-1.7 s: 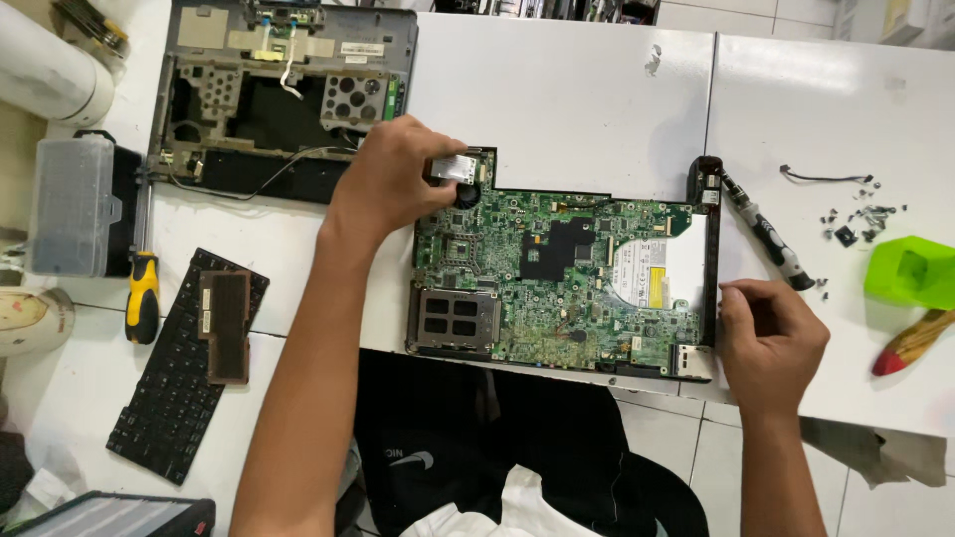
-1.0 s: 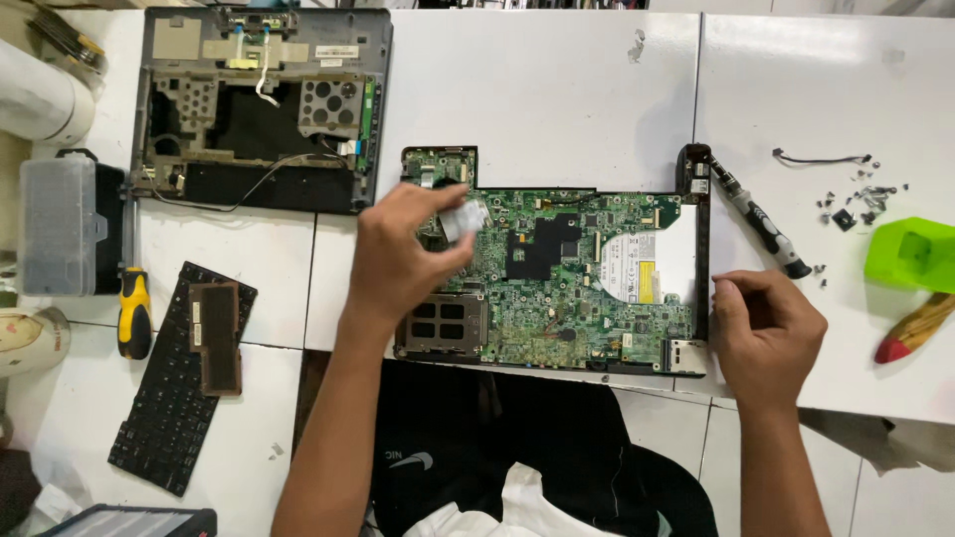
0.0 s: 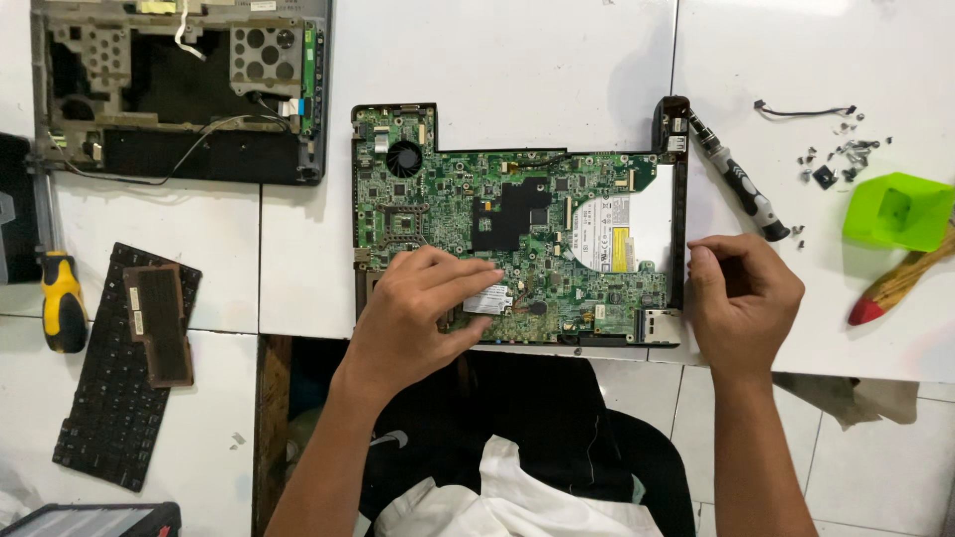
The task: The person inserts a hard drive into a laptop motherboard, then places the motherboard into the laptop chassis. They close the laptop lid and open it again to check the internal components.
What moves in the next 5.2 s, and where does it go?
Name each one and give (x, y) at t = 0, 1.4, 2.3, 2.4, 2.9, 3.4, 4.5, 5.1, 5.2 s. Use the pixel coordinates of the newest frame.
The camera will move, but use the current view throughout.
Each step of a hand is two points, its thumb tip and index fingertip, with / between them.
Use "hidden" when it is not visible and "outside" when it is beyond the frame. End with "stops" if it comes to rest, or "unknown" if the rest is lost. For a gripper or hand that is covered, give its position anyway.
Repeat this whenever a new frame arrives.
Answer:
small wireless card with white label: (488, 298) (489, 249) (499, 263) (502, 264) (540, 286) (581, 322) (609, 325) (515, 289) (511, 288)
left hand: (487, 318)/(499, 276) (489, 258)/(497, 230) (504, 268)/(508, 245) (506, 270)/(508, 248) (542, 289)/(549, 275) (576, 325)/(594, 313) (606, 336)/(622, 320) (523, 302)/(521, 287) (519, 296)/(515, 280)
right hand: (705, 250)/(694, 249) (706, 250)/(697, 248) (704, 251)/(696, 249) (705, 251)/(694, 249) (704, 250)/(694, 248) (708, 250)/(697, 248) (704, 242)/(695, 247) (692, 248)/(687, 242) (685, 250)/(690, 230)

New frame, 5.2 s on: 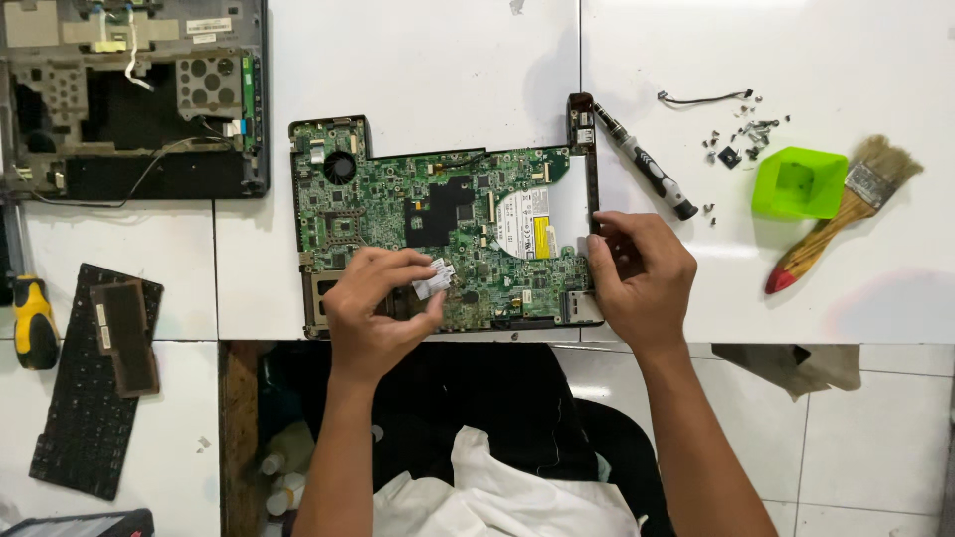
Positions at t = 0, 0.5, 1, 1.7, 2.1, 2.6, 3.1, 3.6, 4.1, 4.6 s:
small wireless card with white label: (433, 279) (432, 286) (415, 281) (427, 270) (405, 274) (402, 240) (383, 256) (376, 256) (364, 256) (371, 239)
left hand: (443, 286)/(434, 271) (441, 296)/(428, 264) (427, 300)/(410, 259) (427, 278)/(433, 244) (424, 282)/(417, 243) (393, 261)/(386, 224) (399, 274)/(367, 214) (384, 264)/(371, 263) (351, 248)/(357, 246) (367, 249)/(357, 225)
right hand: (595, 232)/(598, 213) (611, 236)/(646, 173) (607, 235)/(644, 175) (609, 227)/(600, 212) (609, 225)/(599, 218) stops

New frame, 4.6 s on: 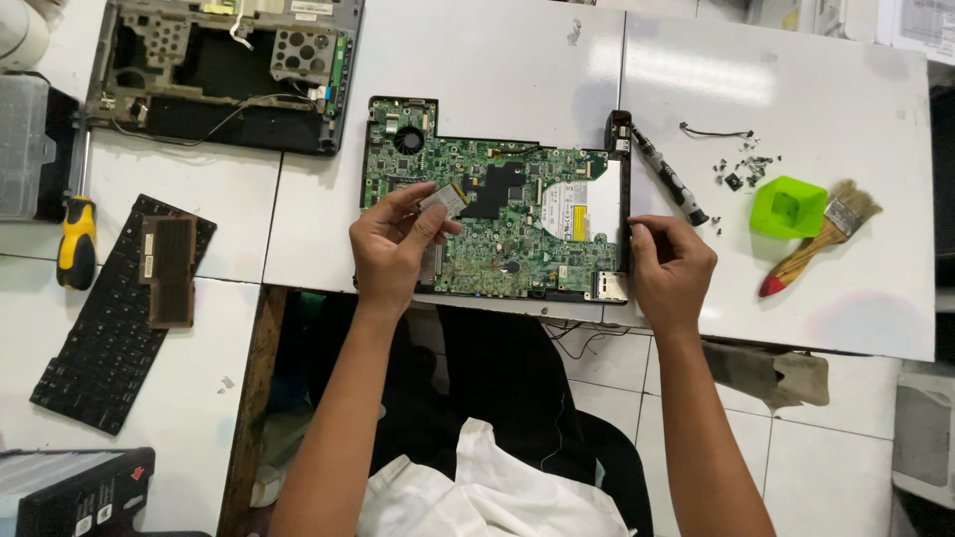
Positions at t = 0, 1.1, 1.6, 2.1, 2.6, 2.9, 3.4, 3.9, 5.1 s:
small wireless card with white label: (445, 201) (517, 192) (514, 192) (518, 192) (515, 191) (514, 189) (514, 195) (505, 179) (515, 193)
laptop base with green motherboard: (494, 215) (494, 215) (494, 215) (494, 221) (494, 223) (494, 224) (493, 228) (494, 232) (490, 238)
left hand: (441, 208)/(433, 188) (519, 205)/(521, 183) (486, 209)/(494, 169) (497, 205)/(497, 177) (495, 202)/(492, 177) (497, 200)/(493, 175) (500, 203)/(492, 184) (491, 189)/(481, 163) (508, 209)/(492, 178)
right hand: (641, 222)/(633, 218) (638, 224)/(629, 224) (640, 228)/(640, 206) (627, 207)/(628, 194) (626, 202)/(635, 185) (626, 198)/(632, 183) (625, 199)/(631, 184) (624, 199)/(632, 185) (621, 207)/(628, 187)

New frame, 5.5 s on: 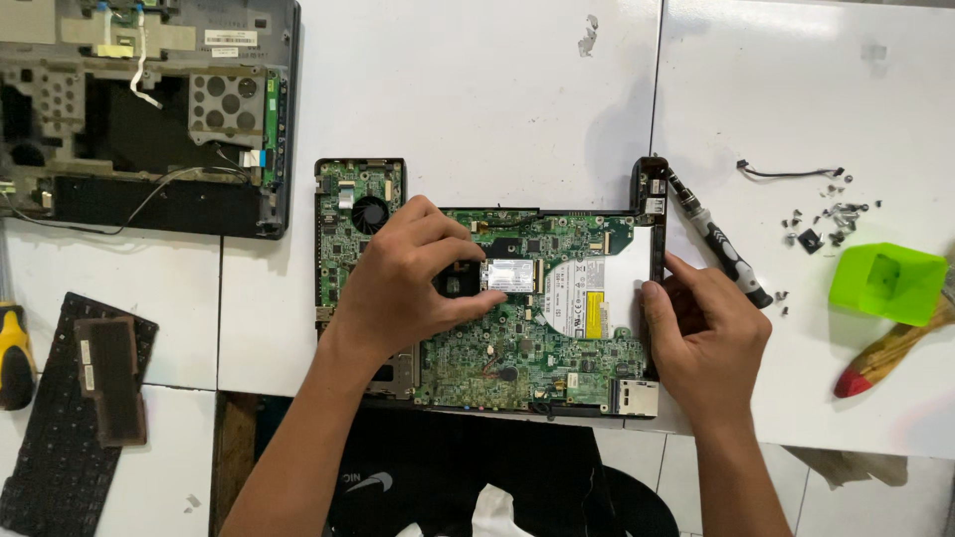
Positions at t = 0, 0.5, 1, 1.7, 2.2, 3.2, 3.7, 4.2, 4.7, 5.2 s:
dark laptop lid and top case assembly: (143, 116) (143, 116) (143, 116) (143, 116) (143, 116) (153, 119) (264, 127) (444, 239) (493, 340) (553, 457)
left hand: (503, 297)/(478, 259) (500, 297)/(475, 255) (503, 295)/(476, 259) (501, 293)/(476, 250) (489, 306)/(459, 248) (199, 222)/(80, 216) (227, 262)/(89, 241) (329, 336)/(330, 257) (384, 423)/(390, 342) (454, 445)/(458, 388)
right hand: (651, 283)/(661, 255) (651, 286)/(665, 258) (647, 287)/(663, 258) (652, 285)/(669, 252) (506, 268)/(495, 236) (235, 51)/(311, 34) (414, 106)/(456, 137) (622, 341)/(595, 313) (635, 453)/(629, 446) (532, 422)/(548, 356)

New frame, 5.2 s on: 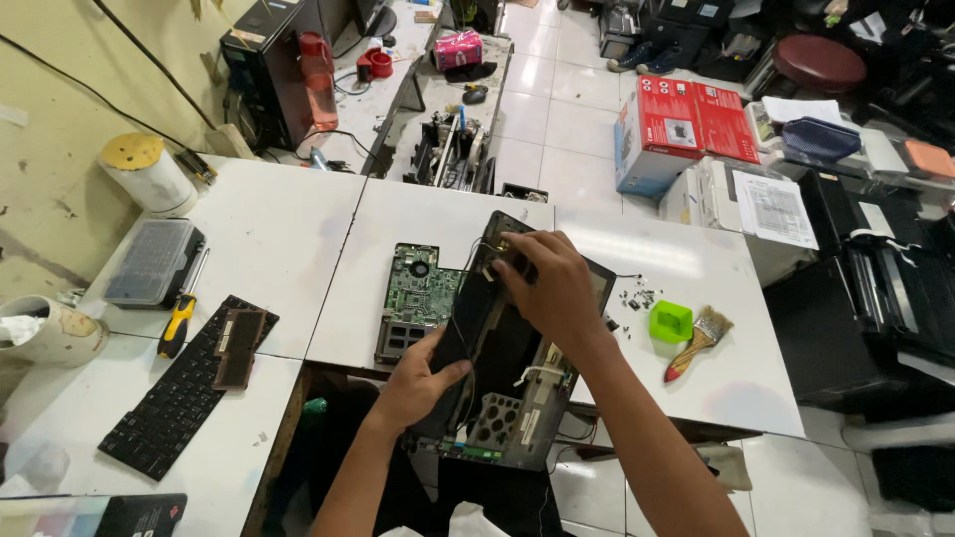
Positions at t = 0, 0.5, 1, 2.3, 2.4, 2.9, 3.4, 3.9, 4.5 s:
dark laptop lid and top case assembly: (507, 343) (502, 364) (505, 368) (481, 424) (481, 424) (481, 452) (450, 360) (428, 256) (520, 272)
left hand: (455, 360)/(460, 332) (469, 336)/(484, 314) (473, 328)/(483, 311) (456, 365)/(474, 355) (457, 367)/(475, 357) (441, 366)/(463, 364) (355, 333)/(353, 327) (425, 286)/(397, 244) (558, 315)/(555, 278)
right hand: (501, 258)/(505, 232) (491, 331)/(482, 322) (453, 402)/(459, 388) (579, 325)/(573, 318) (580, 333)/(575, 325) (562, 382)/(553, 367) (577, 321)/(562, 305) (430, 434)/(443, 322) (628, 369)/(617, 323)

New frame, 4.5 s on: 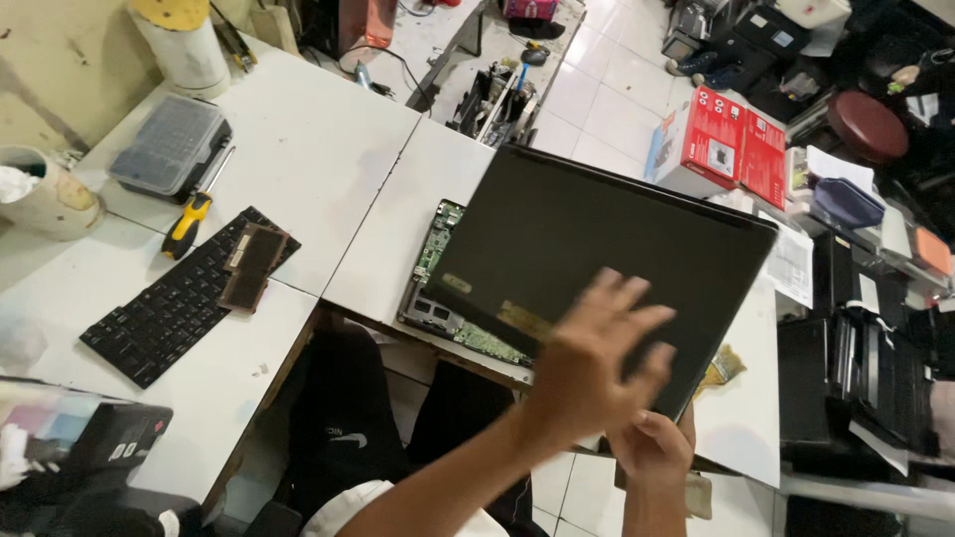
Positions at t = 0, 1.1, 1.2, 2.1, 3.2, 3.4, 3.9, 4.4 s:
laptop base with green motherboard: (448, 306) (448, 306) (448, 306) hidden (562, 302) (563, 312) (583, 298) (570, 280)
dark laptop lid and top case assembly: (597, 276) (514, 298) (513, 298) (514, 295) (536, 336) (541, 350) (561, 347) (548, 326)
left hand: (651, 342)/(657, 302) (432, 278)/(413, 279) (432, 283)/(412, 276) (433, 239)/(424, 238) (414, 271)/(426, 265) (420, 309)/(423, 278) (417, 295)/(444, 285) (441, 248)/(448, 258)
right hand: (668, 399)/(664, 349) (597, 322)/(600, 317) (596, 324)/(603, 323) (595, 318)/(596, 338) (649, 374)/(635, 335) (657, 387)/(616, 343) (700, 387)/(644, 338) (688, 356)/(648, 314)

